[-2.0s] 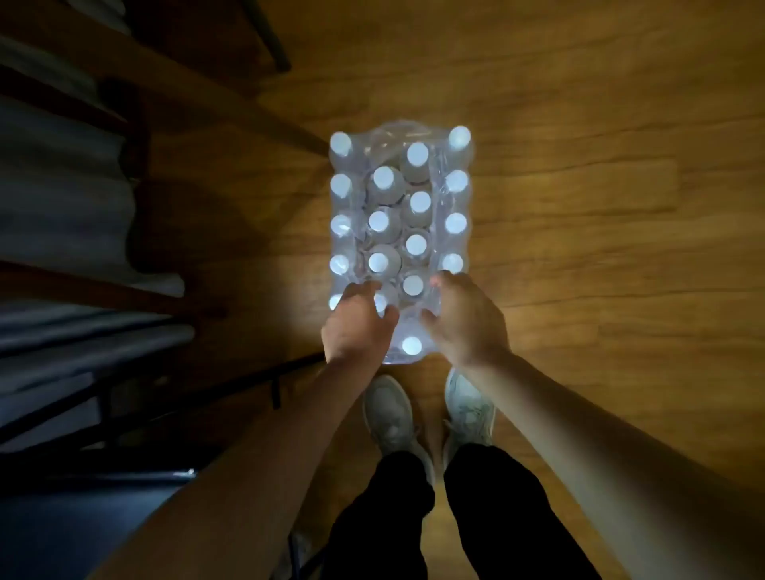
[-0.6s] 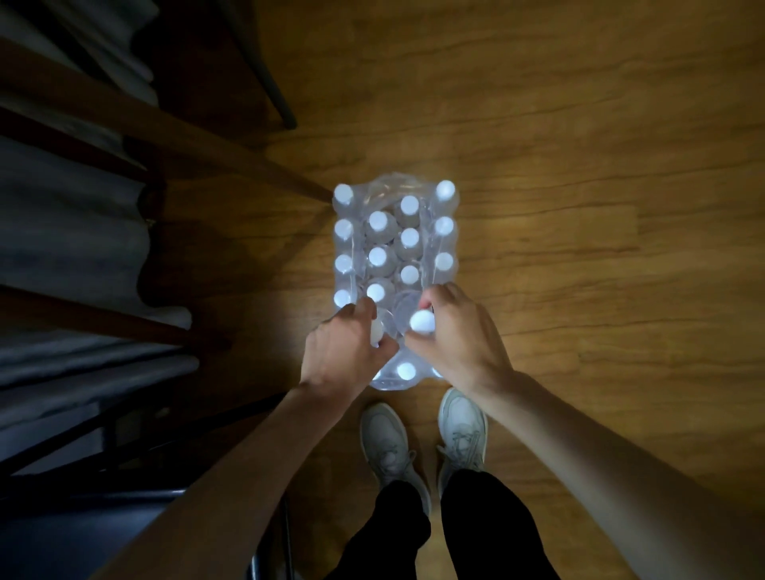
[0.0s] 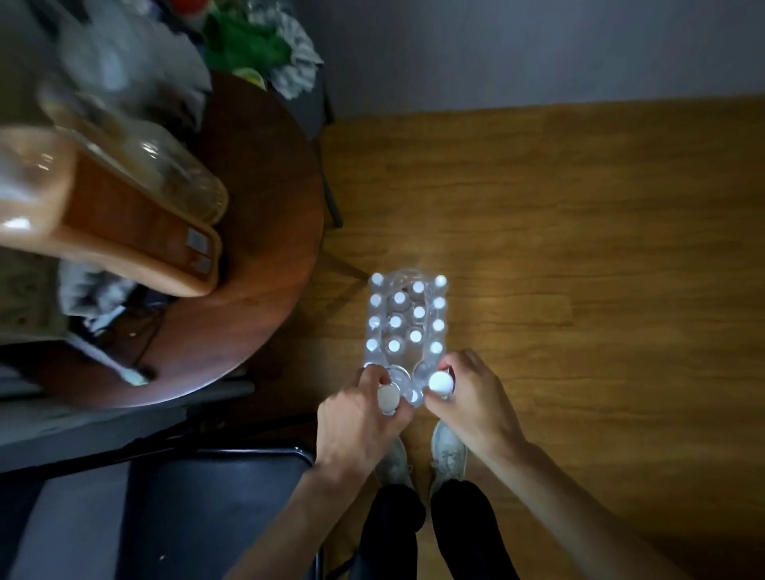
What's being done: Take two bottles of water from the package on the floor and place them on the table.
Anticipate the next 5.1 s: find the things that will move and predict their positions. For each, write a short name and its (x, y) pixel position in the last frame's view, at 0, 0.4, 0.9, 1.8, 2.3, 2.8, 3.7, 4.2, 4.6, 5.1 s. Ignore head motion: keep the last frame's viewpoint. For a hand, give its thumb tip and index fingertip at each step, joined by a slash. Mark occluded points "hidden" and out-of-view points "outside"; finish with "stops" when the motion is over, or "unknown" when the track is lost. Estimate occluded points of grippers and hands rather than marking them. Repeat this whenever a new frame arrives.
clear water bottle with blue label: (392, 387) (351, 468) outside hidden hidden hidden hidden hidden hidden hidden
clear water bottle with blue label: (432, 379) (426, 453) outside hidden hidden hidden hidden hidden hidden hidden
left hand: (406, 402)/(385, 383) (380, 497)/(342, 474) outside unknown
right hand: (427, 389)/(438, 370) (410, 477)/(432, 449) outside unknown

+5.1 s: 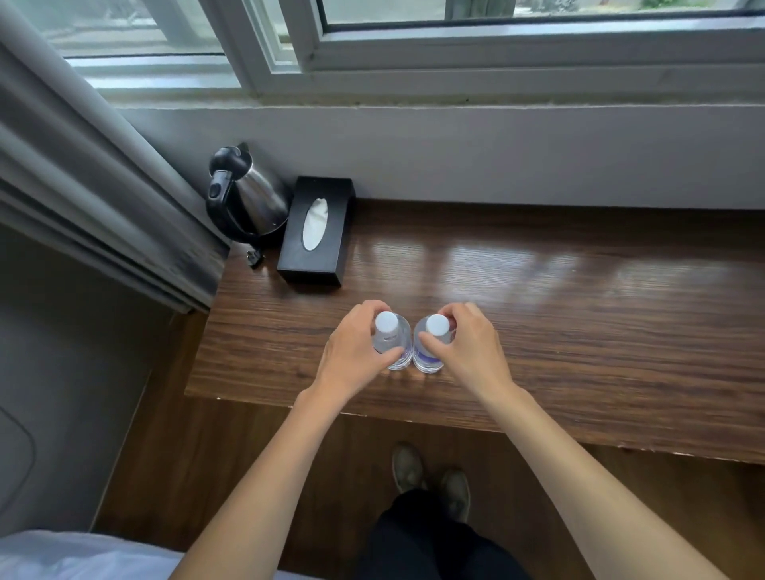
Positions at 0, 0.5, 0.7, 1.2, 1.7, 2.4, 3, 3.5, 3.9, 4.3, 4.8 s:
left hand: (404, 349)/(390, 313) (398, 379)/(368, 339) (399, 373)/(379, 332) (404, 362)/(390, 334) (409, 361)/(385, 341) (404, 368)/(376, 345) (399, 371)/(377, 350) (406, 370)/(388, 346) (411, 365)/(380, 344) (402, 371)/(381, 346) (399, 374)/(381, 350)
right hand: (421, 334)/(437, 319) (435, 382)/(459, 338) (433, 369)/(453, 328) (430, 364)/(439, 332) (426, 366)/(439, 340) (416, 367)/(443, 347) stops

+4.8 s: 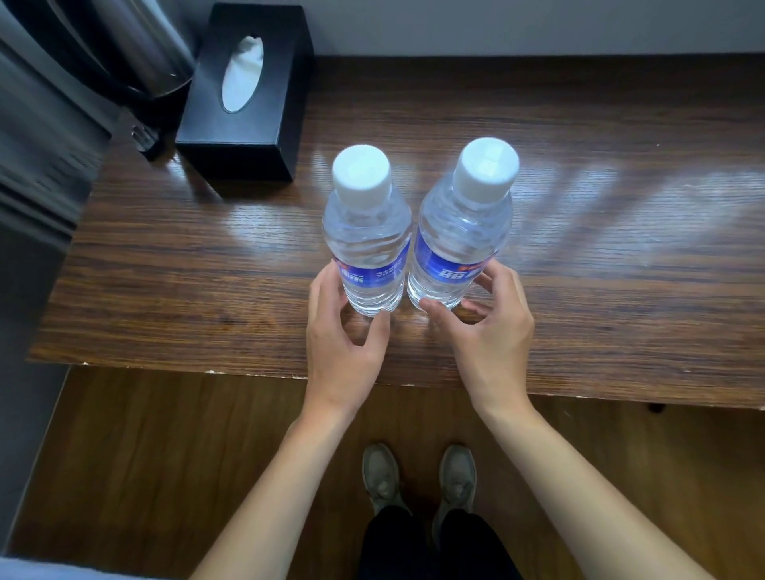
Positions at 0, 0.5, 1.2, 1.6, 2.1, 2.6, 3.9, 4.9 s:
clear water bottle with blue label: (368, 236) (370, 231) (377, 174) (384, 124) (389, 63) (395, 32) outside (398, 19)
clear water bottle with blue label: (460, 230) (461, 230) (457, 177) (459, 117) (460, 48) (461, 14) outside outside
left hand: (392, 305)/(360, 266) (399, 299)/(344, 256) (405, 240)/(361, 205) (409, 188)/(368, 153) (412, 130)/(376, 95) (415, 102)/(381, 66) (418, 49)/(385, 23) (425, 120)/(398, 90)
right hand: (424, 295)/(469, 252) (421, 295)/(469, 255) (420, 247)/(466, 209) (423, 193)/(465, 156) (422, 127)/(464, 96) (425, 93)/(464, 61) (425, 48)/(463, 22) (476, 128)/(493, 110)

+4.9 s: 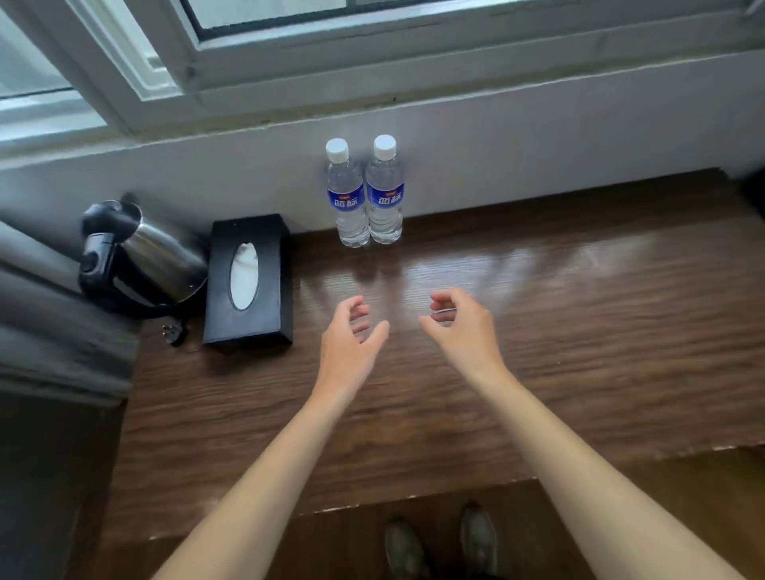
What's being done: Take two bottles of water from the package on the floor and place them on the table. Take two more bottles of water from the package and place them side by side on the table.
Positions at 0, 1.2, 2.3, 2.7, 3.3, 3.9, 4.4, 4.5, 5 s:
left hand: (386, 322)/(364, 297) outside outside outside outside outside outside outside outside
right hand: (420, 320)/(429, 302) outside outside outside outside outside outside outside outside

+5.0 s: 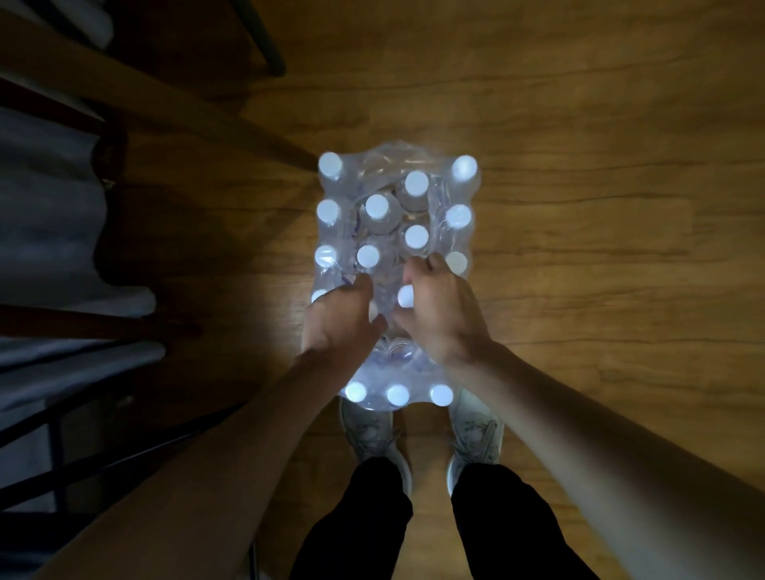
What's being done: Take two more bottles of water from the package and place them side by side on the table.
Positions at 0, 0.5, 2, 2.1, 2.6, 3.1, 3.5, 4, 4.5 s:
clear water bottle with blue label: (372, 310) (302, 392) hidden hidden hidden hidden hidden hidden hidden
clear water bottle with blue label: (410, 294) (436, 377) hidden hidden hidden hidden hidden hidden hidden
left hand: (382, 307)/(366, 291) (339, 434)/(281, 374) unknown
right hand: (396, 301)/(406, 271) (414, 452)/(454, 393) unknown

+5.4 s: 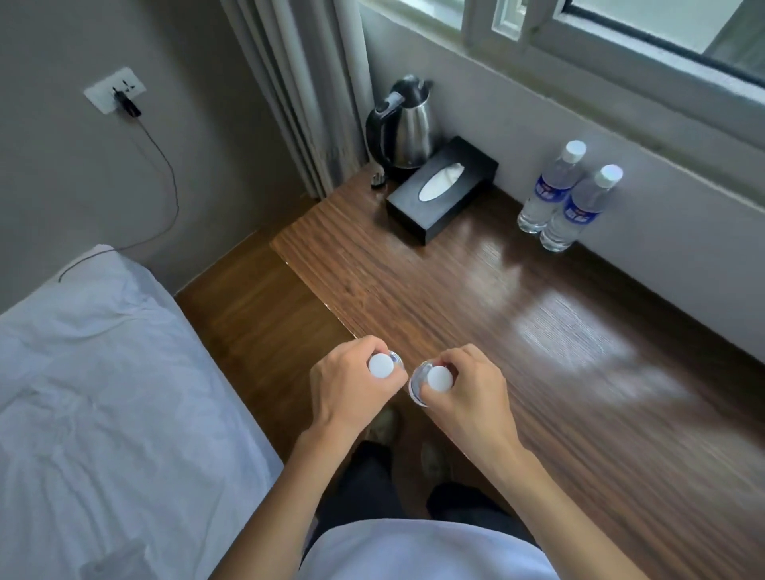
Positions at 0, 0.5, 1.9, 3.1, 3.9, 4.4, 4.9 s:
clear water bottle with blue label: (386, 367) (419, 307) (419, 323) (433, 311) (433, 305) stops
clear water bottle with blue label: (428, 383) (446, 326) (454, 342) (461, 342) (461, 337) stops
left hand: (401, 366)/(383, 357) (431, 313)/(421, 300) (417, 345)/(426, 310) (420, 338)/(426, 314) (421, 336)/(427, 310) (430, 343)/(416, 305) (424, 338)/(423, 306)
right hand: (419, 382)/(429, 374) (440, 323)/(452, 321) (432, 357)/(471, 331) (432, 356)/(460, 341) (427, 349)/(459, 340) (429, 347)/(461, 345) (429, 345)/(463, 345)

